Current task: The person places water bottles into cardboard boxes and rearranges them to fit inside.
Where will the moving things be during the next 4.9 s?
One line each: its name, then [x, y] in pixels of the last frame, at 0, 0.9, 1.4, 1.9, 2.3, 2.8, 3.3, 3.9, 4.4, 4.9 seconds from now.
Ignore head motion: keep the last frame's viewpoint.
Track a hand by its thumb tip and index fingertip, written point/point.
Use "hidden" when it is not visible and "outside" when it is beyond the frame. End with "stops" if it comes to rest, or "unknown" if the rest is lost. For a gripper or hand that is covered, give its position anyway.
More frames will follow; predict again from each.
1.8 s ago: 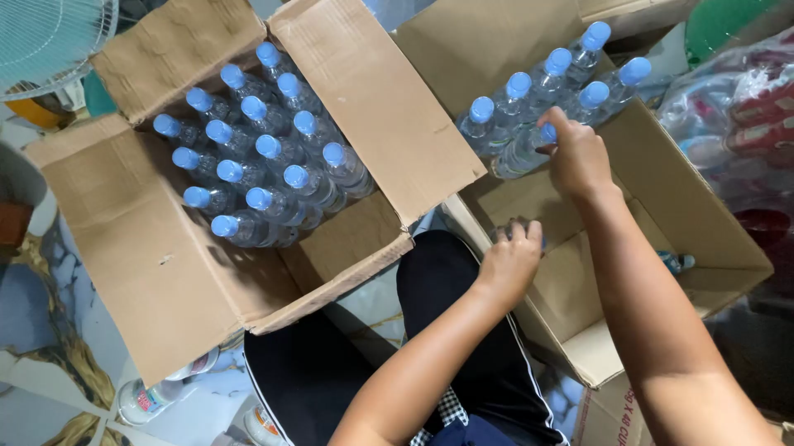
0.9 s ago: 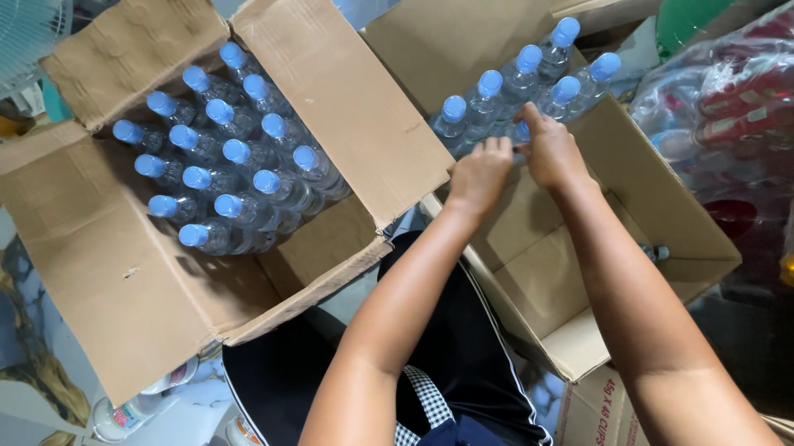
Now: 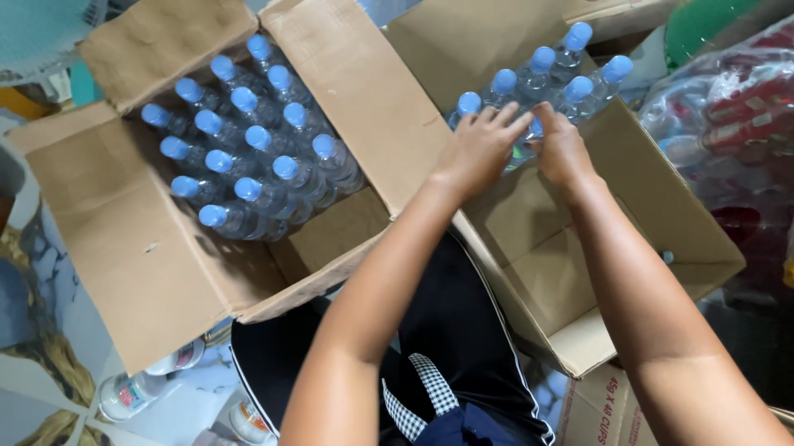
clear water bottle with blue cap: [339, 165] [339, 165] [333, 173] [360, 189] [478, 214] [624, 246] [583, 250] [608, 172] [597, 129] [603, 124]
clear water bottle with blue cap: [305, 181] [305, 181] [306, 193] [296, 176] [473, 158] hidden hidden [535, 232] [529, 235] [564, 182]
left hand: [503, 147]/[529, 113] [284, 207]/[272, 170] [290, 205]/[275, 182] [265, 200]/[239, 168] [429, 225]/[384, 141] [591, 243]/[623, 213] [549, 245]/[575, 230] [544, 248]/[565, 227] [538, 245]/[559, 225] [576, 162]/[604, 136]
right hand: [538, 142]/[533, 109] [323, 175]/[276, 140] [321, 185]/[307, 169] [332, 189]/[317, 165] unknown

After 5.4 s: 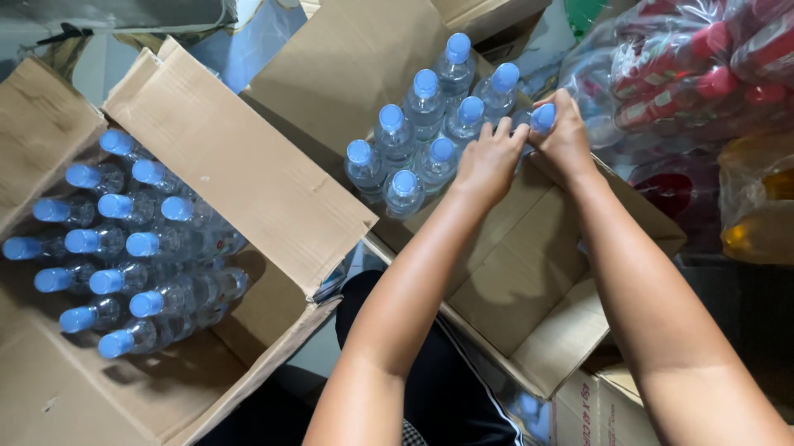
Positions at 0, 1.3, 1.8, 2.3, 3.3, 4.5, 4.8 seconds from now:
clear water bottle with blue cap: [531, 126] [543, 139] hidden hidden hidden hidden [518, 169]
clear water bottle with blue cap: [515, 142] [515, 179] [491, 197] stops
clear water bottle with blue cap: [186, 294] [186, 294] [186, 294] [186, 294] [206, 292] [591, 146] [617, 236]
clear water bottle with blue cap: [155, 332] [155, 332] [155, 332] [155, 332] [176, 326] [367, 311] [497, 266]
left hand: [506, 160]/[522, 131] [521, 179]/[510, 133] [283, 245]/[270, 209] [69, 361]/[36, 346] [159, 350]/[154, 332] [377, 359]/[323, 319] [505, 290]/[496, 255]
right hand: [532, 126]/[546, 103] [537, 134]/[568, 104] [493, 145]/[493, 126] [182, 298]/[143, 283] [198, 319]/[167, 305] [659, 206]/[665, 170] [638, 251]/[698, 229]

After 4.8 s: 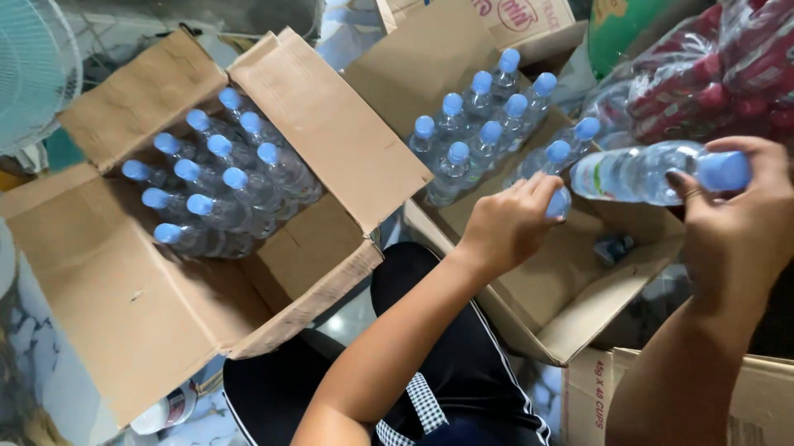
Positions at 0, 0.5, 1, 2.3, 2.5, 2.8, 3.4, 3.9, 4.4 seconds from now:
clear water bottle with blue cap: [651, 173] [532, 202] [500, 189] [507, 191] stops
clear water bottle with blue cap: [552, 202] [497, 221] [490, 211] [480, 221] stops
clear water bottle with blue cap: [222, 214] [222, 214] [222, 214] [222, 214] [222, 214] [240, 235] [273, 269] [332, 239] [576, 232]
clear water bottle with blue cap: [192, 239] [192, 239] [192, 239] [192, 239] [202, 252] [223, 251] [235, 271] [206, 240] [460, 184]
left hand: [559, 218]/[555, 184] [500, 234]/[496, 207] [491, 222]/[489, 200] [195, 246]/[169, 224] [201, 254]/[181, 232] [224, 261]/[204, 238] [237, 271]/[234, 262] [208, 258]/[152, 231] [472, 202]/[447, 154]
right hand: [669, 177]/[715, 153] [539, 200]/[552, 179] [502, 194]/[511, 173] [289, 245]/[265, 228] [257, 249]/[214, 228] [257, 243]/[208, 225] [275, 264]/[257, 260] [341, 235]/[330, 211] [598, 216]/[611, 198]

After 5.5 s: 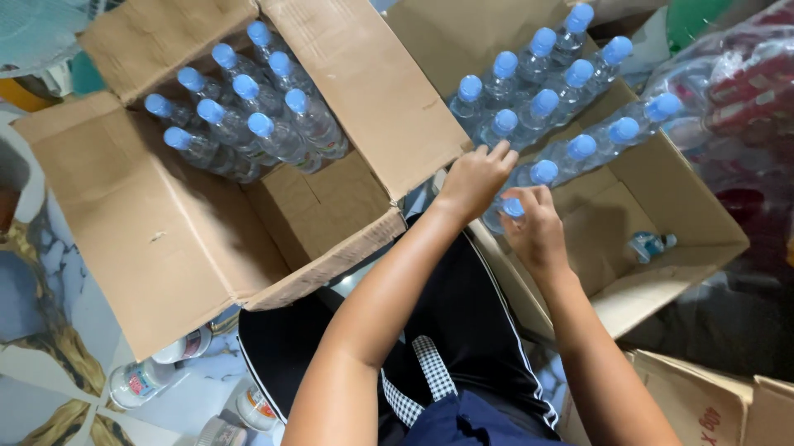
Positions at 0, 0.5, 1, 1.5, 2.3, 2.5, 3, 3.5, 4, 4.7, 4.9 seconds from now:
clear water bottle with blue cap: [502, 214] [503, 209] [504, 212] [504, 212] [504, 212] [504, 212] [504, 212] [503, 210] [500, 180] [486, 194] [486, 187]
clear water bottle with blue cap: [486, 177] [488, 172] [483, 177] [470, 164] [457, 116] [457, 122] [460, 153] stops
left hand: [491, 175]/[505, 158] [487, 156]/[501, 123] [362, 138]/[350, 101] [424, 174]/[408, 118] [425, 184]/[401, 127] [426, 184]/[404, 127] [425, 177]/[419, 133] [479, 228]/[482, 186] [496, 238]/[474, 183] [490, 222]/[470, 179] [473, 199]/[471, 167]
right hand: [502, 214]/[509, 192] [513, 215]/[539, 177] [507, 182]/[517, 150] [471, 159]/[487, 135] [456, 109]/[475, 84] [455, 119]/[467, 94] [491, 159]/[500, 130] [501, 213]/[516, 189] [504, 179]/[527, 151] [486, 193]/[501, 164] [479, 180]/[496, 142]

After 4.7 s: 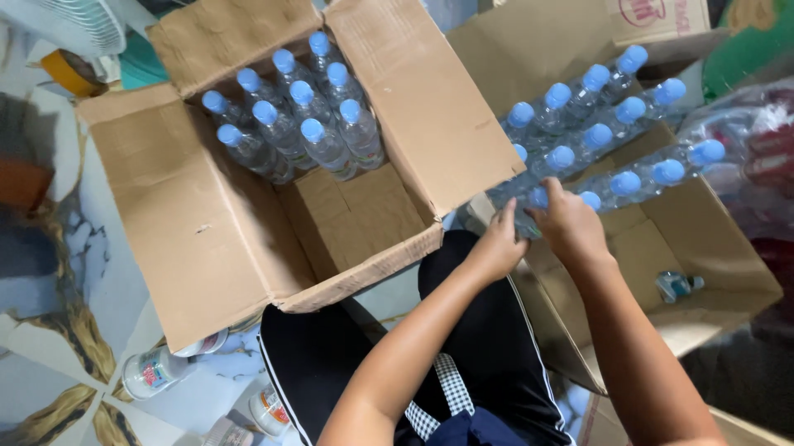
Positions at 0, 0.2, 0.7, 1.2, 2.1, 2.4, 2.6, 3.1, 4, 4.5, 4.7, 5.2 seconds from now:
clear water bottle with blue cap: [685, 160] [685, 160] [685, 160] [685, 160] [685, 160] [685, 160] [685, 160] [685, 160] [685, 160] [675, 122] [671, 125] [682, 118]
clear water bottle with blue cap: [648, 180] [648, 180] [648, 180] [648, 180] [648, 180] [648, 180] [648, 180] [648, 180] [648, 180] [647, 156] [641, 152] [660, 134]
clear water bottle with blue cap: [527, 211] [535, 204] [535, 195] stops
clear water bottle with blue cap: [361, 135] [361, 135] [361, 135] [360, 142] [382, 187] [580, 163] outside [785, 212] [704, 176] stops
clear water bottle with blue cap: [328, 149] [328, 149] [319, 138] [329, 154] [335, 191] [507, 149] hidden [772, 207] [686, 202] [691, 177] stops
left hand: [528, 239]/[511, 195] [520, 214]/[521, 183] [346, 138]/[331, 103] [349, 154]/[340, 131] [366, 195]/[342, 161] [485, 184]/[468, 105] [696, 181]/[718, 79] [716, 234]/[729, 189] [649, 225]/[671, 197] [667, 192]/[677, 178] [658, 176]/[675, 166] [649, 145]/[672, 134]
right hand: [529, 210]/[547, 182] [529, 196]/[551, 160] [392, 155]/[380, 120] [379, 154]/[357, 120] [399, 185]/[397, 153] [577, 154]/[615, 101] outside outside [700, 149]/[726, 136] [669, 118]/[687, 100] [665, 127]/[681, 106] [670, 125]/[688, 102]

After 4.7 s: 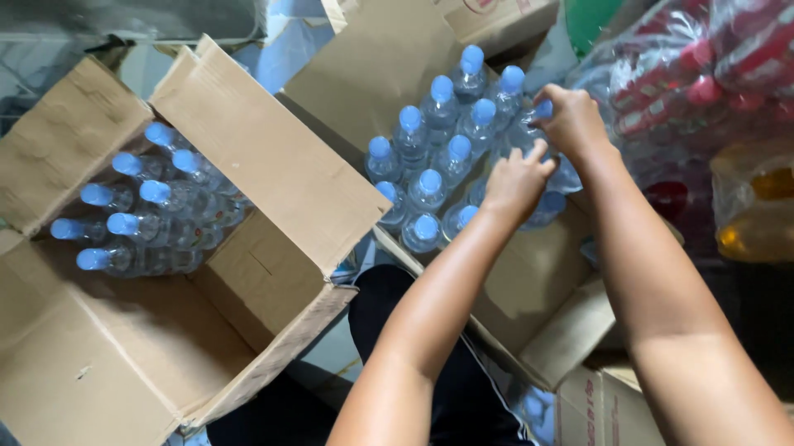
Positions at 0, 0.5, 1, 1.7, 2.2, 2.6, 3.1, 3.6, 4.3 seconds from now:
clear water bottle with blue cap: [511, 155] [521, 135] [518, 143] [505, 141] stops
clear water bottle with blue cap: [479, 192] hidden hidden [485, 166] [482, 167] [490, 168] [491, 171] [489, 172] [481, 168]
clear water bottle with blue cap: [564, 176] [564, 176] [564, 176] [564, 176] [564, 164] [551, 150] stops
clear water bottle with blue cap: [541, 209] [541, 209] [541, 209] [541, 209] [541, 209] [541, 209] [541, 209] [525, 169] [524, 175]
left hand: [538, 170]/[550, 157] [520, 143]/[537, 128] [530, 161]/[518, 111] [491, 170]/[493, 162] [488, 166]/[488, 157] [490, 164]/[489, 158] [492, 171]/[492, 159] [495, 173]/[492, 163] [482, 167]/[484, 157]
right hand: [531, 119]/[538, 96] [535, 117]/[544, 91] [536, 131]/[547, 92] [536, 114]/[550, 94] [591, 157]/[614, 140] [541, 144]/[575, 131] [546, 212]/[557, 187] [507, 185]/[528, 169] [477, 184]/[468, 178]

